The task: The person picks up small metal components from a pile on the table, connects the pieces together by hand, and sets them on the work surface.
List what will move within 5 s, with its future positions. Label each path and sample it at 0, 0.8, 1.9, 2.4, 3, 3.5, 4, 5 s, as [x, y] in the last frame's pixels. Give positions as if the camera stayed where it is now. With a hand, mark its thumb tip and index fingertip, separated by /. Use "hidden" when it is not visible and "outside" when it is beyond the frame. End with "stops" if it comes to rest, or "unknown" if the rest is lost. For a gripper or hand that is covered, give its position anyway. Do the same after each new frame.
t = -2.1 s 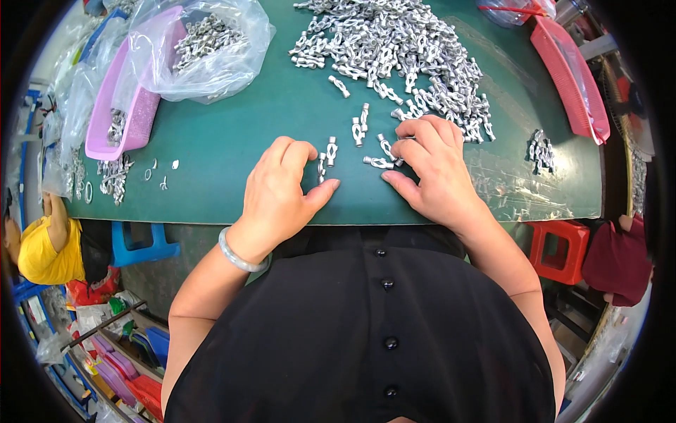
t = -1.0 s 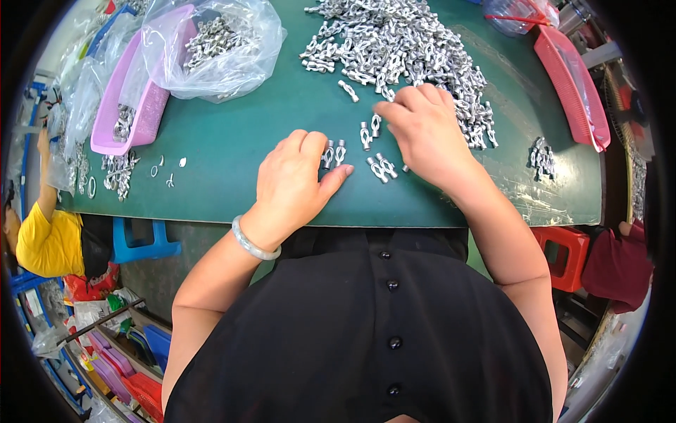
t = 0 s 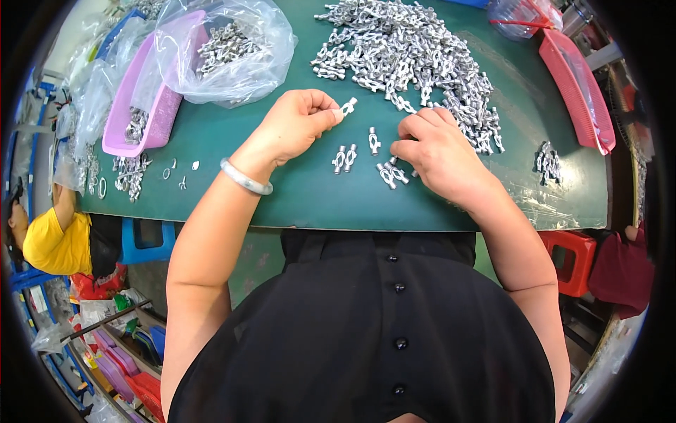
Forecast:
small silver metal connector: [348, 108] [376, 137] [379, 141] [378, 140] [377, 138] hidden hidden hidden
left hand: [341, 116]/[339, 118] [373, 145]/[373, 147] [379, 150]/[374, 155] [374, 146]/[376, 147] [368, 143]/[379, 151] [353, 147]/[360, 148] [317, 162]/[312, 158] [374, 136]/[343, 133]
right hand: [413, 156]/[403, 152] [388, 141]/[380, 140] [390, 142]/[382, 144] [390, 149]/[382, 142] [382, 153]/[385, 146] [402, 112]/[401, 108] [427, 47]/[421, 42] [390, 180]/[405, 166]

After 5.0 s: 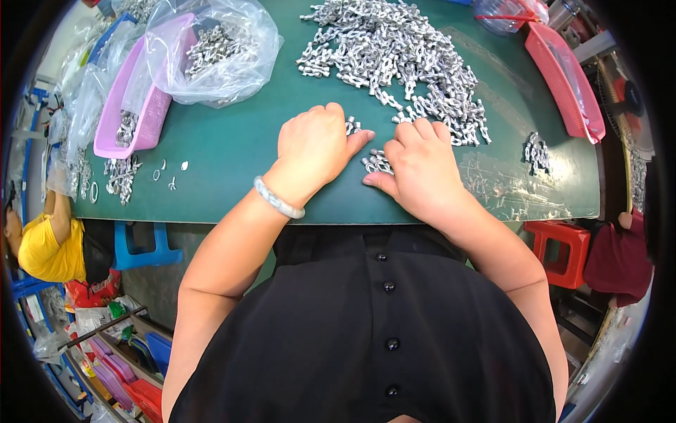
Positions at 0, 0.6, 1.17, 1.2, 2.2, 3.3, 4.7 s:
bunch of silver metal connectors: [352, 127] [341, 141] [337, 156] [337, 156] [337, 128] hidden hidden
bunch of silver metal connectors: [377, 162] [379, 164] [380, 168] [380, 168] [405, 153] [439, 159] [384, 152]
left hand: [360, 131]/[329, 130] [333, 147]/[328, 133] [339, 164]/[348, 142] [341, 166]/[349, 145] [322, 119]/[339, 123] [297, 68]/[279, 38] [359, 138]/[368, 135]
right hand: [378, 174]/[392, 160] [392, 162]/[391, 162] [393, 168]/[390, 165] [394, 168]/[391, 164] [394, 158]/[386, 142] [402, 165]/[402, 138] [395, 145]/[390, 134]

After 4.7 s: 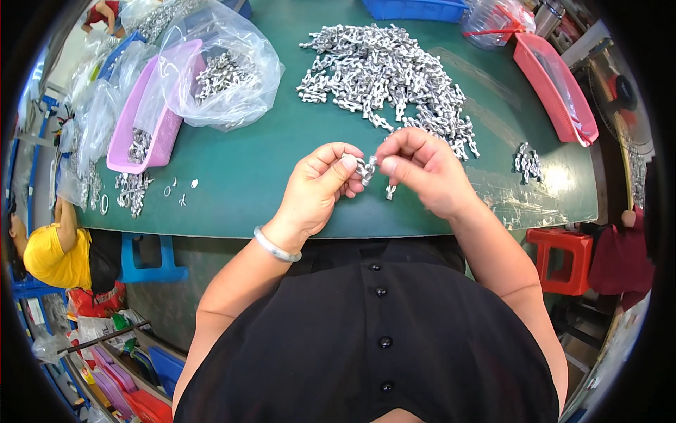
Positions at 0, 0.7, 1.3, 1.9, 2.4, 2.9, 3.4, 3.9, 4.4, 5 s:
bunch of silver metal connectors: [363, 168] [324, 155] hidden hidden hidden hidden hidden hidden hidden hidden
left hand: [352, 158]/[361, 155] [318, 150]/[331, 147] [208, 81]/[206, 74] [389, 186]/[379, 177] [388, 174]/[390, 167] [380, 160]/[377, 153] [386, 178]/[379, 163] [379, 173]/[386, 167] [397, 180]/[404, 163] [408, 180]/[411, 168]
right hand: [384, 163]/[380, 153] [404, 58]/[401, 59] [424, 133]/[417, 122] [424, 179]/[424, 172] [426, 180]/[425, 176] [424, 187]/[422, 174] [422, 192]/[422, 181] [426, 188]/[423, 180] [420, 187]/[416, 175] [412, 178]/[411, 170]

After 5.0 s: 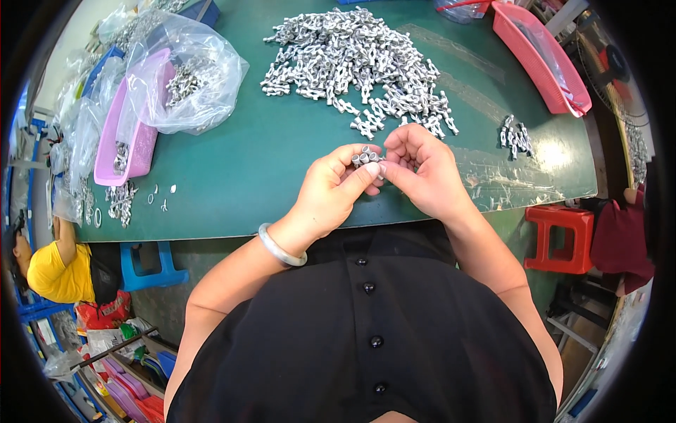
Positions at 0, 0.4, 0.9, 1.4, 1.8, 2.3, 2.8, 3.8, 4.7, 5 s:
bunch of silver metal connectors: [368, 160] [355, 154] [333, 143] [342, 149] [317, 145] [299, 141] [315, 142] hidden hidden hidden
left hand: [377, 164]/[380, 152] [342, 137]/[360, 148] [321, 130]/[340, 135] [325, 136]/[354, 140] [304, 132]/[320, 137] [297, 128]/[311, 133] [300, 130]/[319, 136] [349, 142]/[330, 138] [343, 130]/[324, 135] [352, 140]/[332, 133]
right hand: [381, 163]/[380, 154] [393, 133]/[387, 119] [392, 164]/[380, 144] [361, 146]/[354, 135] [356, 74]/[354, 82] outside [338, 158]/[332, 144] [380, 144]/[377, 131] [401, 124]/[393, 121] [380, 137]/[386, 131]

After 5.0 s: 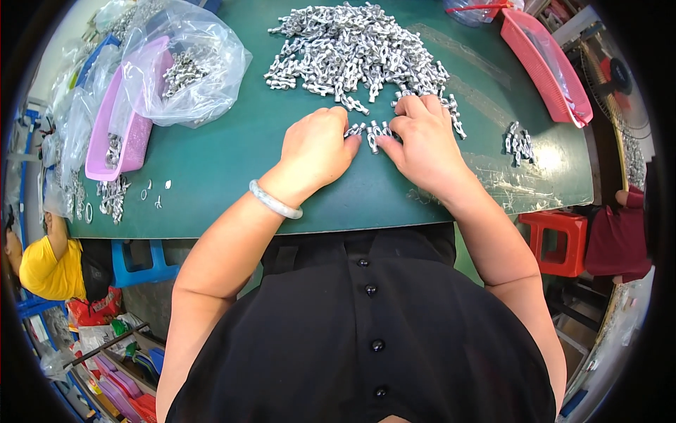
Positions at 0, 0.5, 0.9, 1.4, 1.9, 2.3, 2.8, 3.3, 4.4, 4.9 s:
bunch of silver metal connectors: [375, 134] [374, 138] [361, 132] [362, 135] [368, 135] [353, 146] [348, 157] [348, 161] [365, 171] [370, 173]
left hand: [359, 138]/[338, 131] [375, 152]/[344, 130] [358, 153]/[338, 125] [355, 129]/[337, 125] [362, 141]/[354, 125] [342, 153]/[339, 133] [334, 163]/[334, 145] [335, 164]/[335, 151] [356, 171]/[359, 160] [368, 172]/[368, 158]
right hand: [389, 137]/[395, 131] [392, 139]/[395, 132] [392, 138]/[392, 139] [390, 149]/[390, 144] [431, 153]/[432, 147] [405, 169]/[400, 163] [397, 166]/[393, 164] [400, 170]/[394, 169] [378, 176]/[371, 158] [378, 172]/[372, 152]

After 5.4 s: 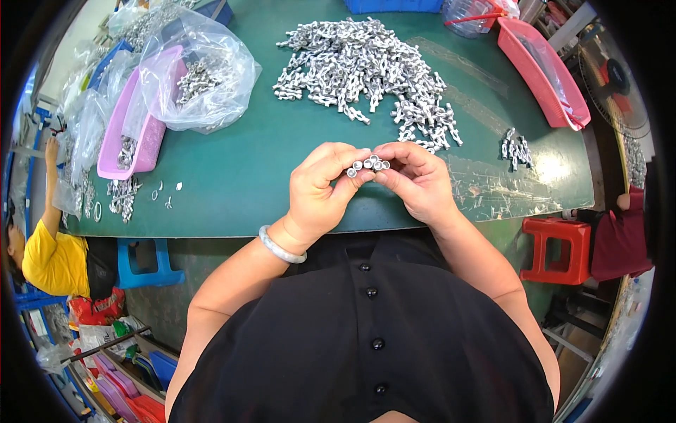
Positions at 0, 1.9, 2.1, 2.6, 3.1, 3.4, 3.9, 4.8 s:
bunch of silver metal connectors: [368, 165] [351, 155] [288, 129] [203, 71] hidden hidden hidden hidden
bunch of silver metal connectors: hidden hidden hidden [407, 127] [370, 163] [366, 172] [345, 176] [319, 174]
left hand: [366, 173]/[370, 152] [334, 131]/[357, 143] [267, 102]/[288, 111] [207, 73]/[195, 54] [361, 165]/[368, 136] [341, 180]/[341, 152] [306, 171]/[308, 161] [303, 178]/[309, 160]
right hand: [379, 176]/[375, 153] [385, 158]/[379, 156] [403, 155]/[398, 150] [422, 132]/[412, 109] [393, 174]/[380, 156] [396, 174]/[391, 163] [390, 160]/[387, 153] [339, 178]/[337, 172]

